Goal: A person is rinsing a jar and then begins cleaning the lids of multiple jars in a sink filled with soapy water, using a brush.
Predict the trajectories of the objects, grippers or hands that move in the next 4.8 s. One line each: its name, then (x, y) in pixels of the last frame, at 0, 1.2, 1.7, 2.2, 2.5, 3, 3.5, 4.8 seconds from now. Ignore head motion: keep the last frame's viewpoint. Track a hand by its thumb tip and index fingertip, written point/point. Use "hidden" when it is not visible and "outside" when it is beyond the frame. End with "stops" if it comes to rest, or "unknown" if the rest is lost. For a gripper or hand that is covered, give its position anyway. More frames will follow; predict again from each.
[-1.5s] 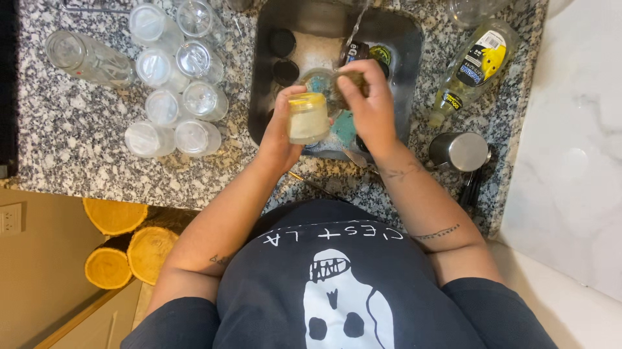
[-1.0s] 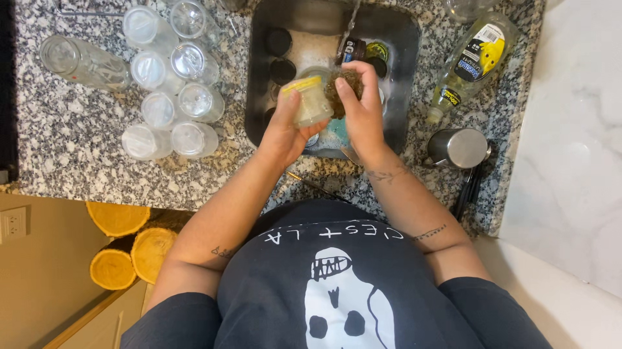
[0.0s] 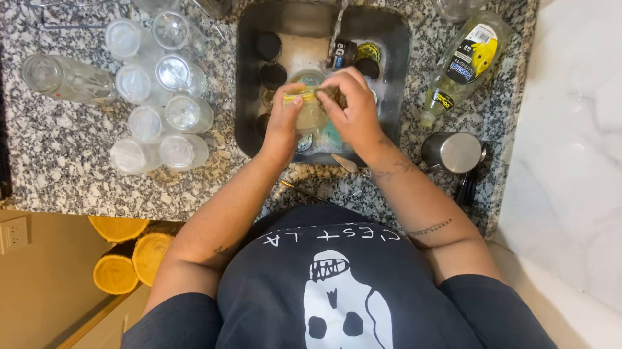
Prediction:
small glass jar with yellow rim: (306, 110) (331, 55) (322, 94) (327, 100) (322, 94) (334, 89) (335, 78) (339, 58)
steel wool scrubber: (330, 97) (360, 30) (354, 45) (348, 60) (345, 68) (370, 77) (372, 86) (366, 100)
left hand: (297, 100)/(298, 86) (321, 32)/(323, 46) (331, 77)/(316, 81) (339, 97)/(321, 85) (336, 98)/(316, 83) (348, 79)/(322, 74) (321, 55)/(335, 69) (349, 81)/(335, 42)
right hand: (315, 98)/(316, 94) (365, 0)/(369, 5) outside unknown

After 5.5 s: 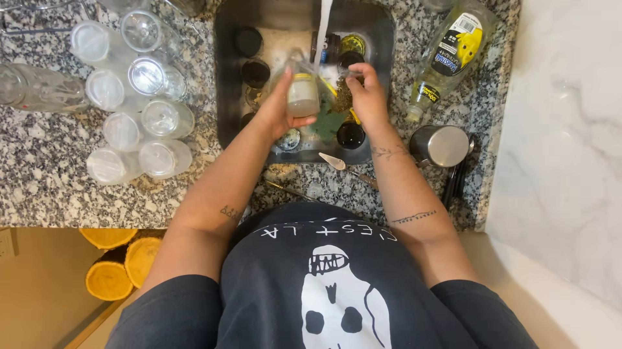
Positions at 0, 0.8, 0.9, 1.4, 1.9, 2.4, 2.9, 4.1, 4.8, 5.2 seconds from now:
small glass jar with yellow rim: (303, 95) (287, 99) (285, 98) (301, 79) (298, 60) (293, 75) (301, 91) (307, 118) (302, 105) (308, 115)
steel wool scrubber: (344, 95) (322, 85) (324, 86) (347, 89) (343, 92) (346, 68) (319, 89) (304, 121) (314, 101) (311, 115)
left hand: (289, 67)/(305, 83) (272, 86)/(285, 82) (264, 82)/(287, 79) (274, 60)/(310, 67) (273, 43)/(313, 47) (272, 56)/(302, 71) (292, 64)/(302, 77) (297, 92)/(302, 99) (283, 80)/(302, 104) (298, 85)/(311, 108)
right hand: (349, 77)/(348, 66) (326, 64)/(324, 54) (330, 66)/(329, 55) (354, 63)/(348, 58) (345, 71)/(345, 67) (356, 60)/(363, 47) (319, 96)/(306, 78) (313, 131)/(299, 107) (335, 100)/(331, 95) (325, 117)/(326, 112)

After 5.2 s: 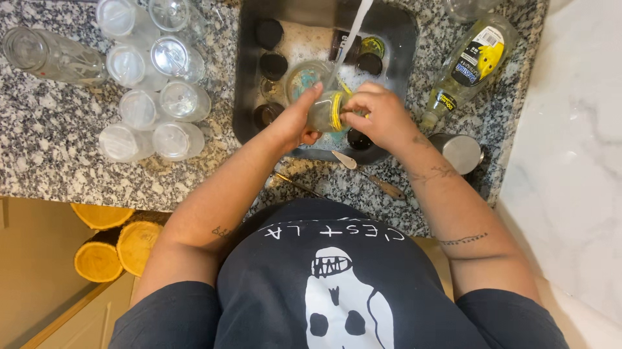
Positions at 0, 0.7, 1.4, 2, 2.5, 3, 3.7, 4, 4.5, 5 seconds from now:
small glass jar with yellow rim: (327, 111) (334, 116) (329, 113) (326, 116) (318, 114) (313, 122) (310, 119) (312, 122) stops
steel wool scrubber: (328, 112) (329, 114) (325, 113) (321, 117) (314, 115) (309, 122) (305, 120) (308, 123) (307, 125) (305, 128)
left hand: (321, 80)/(329, 105) (328, 87)/(332, 111) (323, 80)/(325, 109) (318, 83)/(323, 112) (310, 83)/(318, 115) (303, 87)/(311, 114) (300, 85)/(309, 120) (303, 90)/(311, 121) (304, 94)/(315, 117) (306, 97)/(316, 115)
right hand: (343, 115)/(344, 110) (345, 121)/(349, 155) (346, 108)/(353, 148) (344, 94)/(335, 147) (337, 102)/(316, 128) (336, 126)/(319, 129) (321, 135)/(314, 136) (317, 146)/(317, 135) (318, 142)/(319, 128) (333, 136)/(325, 130)

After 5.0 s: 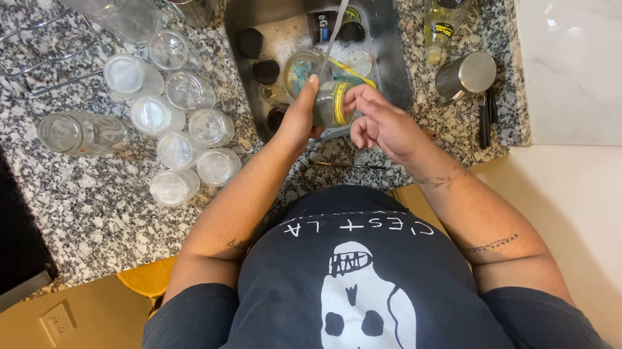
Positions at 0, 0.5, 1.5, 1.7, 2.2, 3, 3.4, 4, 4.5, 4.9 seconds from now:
small glass jar with yellow rim: (331, 104) (330, 99) (325, 89) (328, 89) (330, 90) (333, 96) stops
steel wool scrubber: (328, 105) (328, 101) (323, 91) (326, 91) (332, 88) (338, 89) (338, 89) (336, 90) (336, 91) (336, 95)
left hand: (316, 79)/(327, 94) (308, 76)/(335, 103) (299, 68)/(321, 96) (299, 68)/(329, 92) (301, 68)/(328, 93) (305, 72)/(329, 99) stops
right hand: (359, 99)/(346, 100) (335, 116)/(340, 102) (367, 97)/(342, 77) (362, 98)/(347, 89) (368, 103)/(348, 88) (365, 107)/(357, 102) (365, 104)/(352, 94) (364, 101)/(347, 82) (365, 100)/(355, 86) (373, 98)/(354, 81)

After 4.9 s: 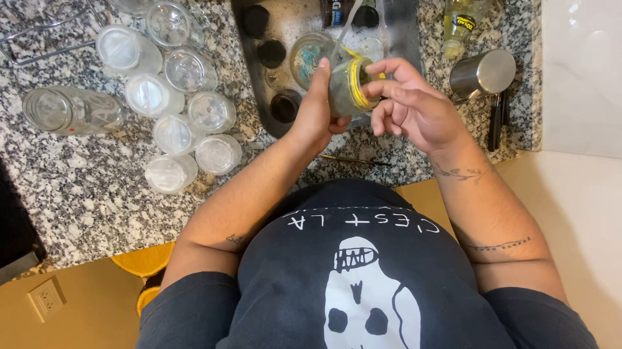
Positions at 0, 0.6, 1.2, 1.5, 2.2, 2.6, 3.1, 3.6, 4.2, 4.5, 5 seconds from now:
small glass jar with yellow rim: (352, 87) (353, 88) (351, 93) (348, 97) (338, 98) (334, 91) (330, 91) (324, 97) (321, 99) (321, 87) (329, 83)
steel wool scrubber: (351, 88) (353, 89) (349, 95) (345, 99) (335, 101) (332, 98) (333, 97) (325, 105) (322, 108) (322, 98) (330, 93)
left hand: (322, 58)/(345, 85) (325, 59)/(348, 87) (324, 69)/(354, 94) (321, 69)/(348, 96) (319, 75)/(323, 82) (315, 83)/(321, 84) (323, 98)/(313, 79) (310, 96)/(307, 77) (300, 95)/(305, 78) (295, 84)/(303, 68) (300, 76)/(314, 62)
right hand: (392, 94)/(371, 74) (393, 96)/(374, 87) (378, 102)/(370, 93) (378, 103)/(360, 98) (354, 93)/(352, 88) (377, 64)/(375, 66) (349, 91)/(356, 70) (350, 100)/(347, 106) (363, 120)/(328, 103) (365, 116)/(323, 92) (373, 112)/(338, 83)

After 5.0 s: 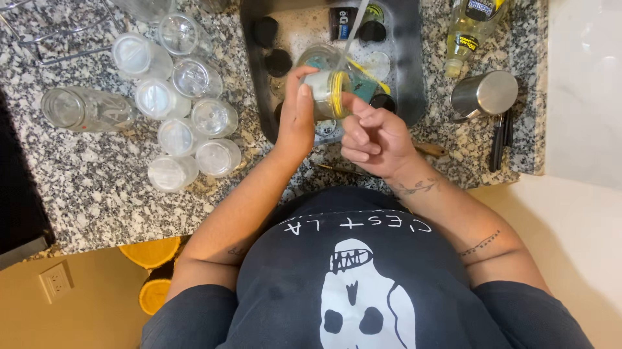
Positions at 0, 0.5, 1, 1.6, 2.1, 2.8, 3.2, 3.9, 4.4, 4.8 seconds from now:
small glass jar with yellow rim: (326, 95) (321, 96) (323, 107) (319, 103) (321, 106) (319, 104) (321, 96) (324, 98) (318, 105) (316, 102)
steel wool scrubber: (325, 105) (318, 106) (320, 117) (316, 115) (320, 118) (318, 115) (322, 107) (322, 108) (322, 112) (326, 104)
left hand: (297, 87)/(313, 74) (293, 85)/(311, 77) (296, 94)/(311, 83) (291, 90)/(307, 76) (297, 96)/(311, 84) (294, 94)/(310, 80) (298, 91)/(312, 70) (297, 89)/(312, 71) (297, 111)/(309, 79) (305, 124)/(301, 87)
right hand: (365, 126)/(333, 96) (351, 116)/(337, 100) (349, 136)/(335, 140) (358, 136)/(323, 116) (349, 138)/(333, 132) (358, 132)/(324, 111) (368, 138)/(330, 109) (367, 144)/(325, 112) (356, 143)/(324, 110) (348, 114)/(344, 97)

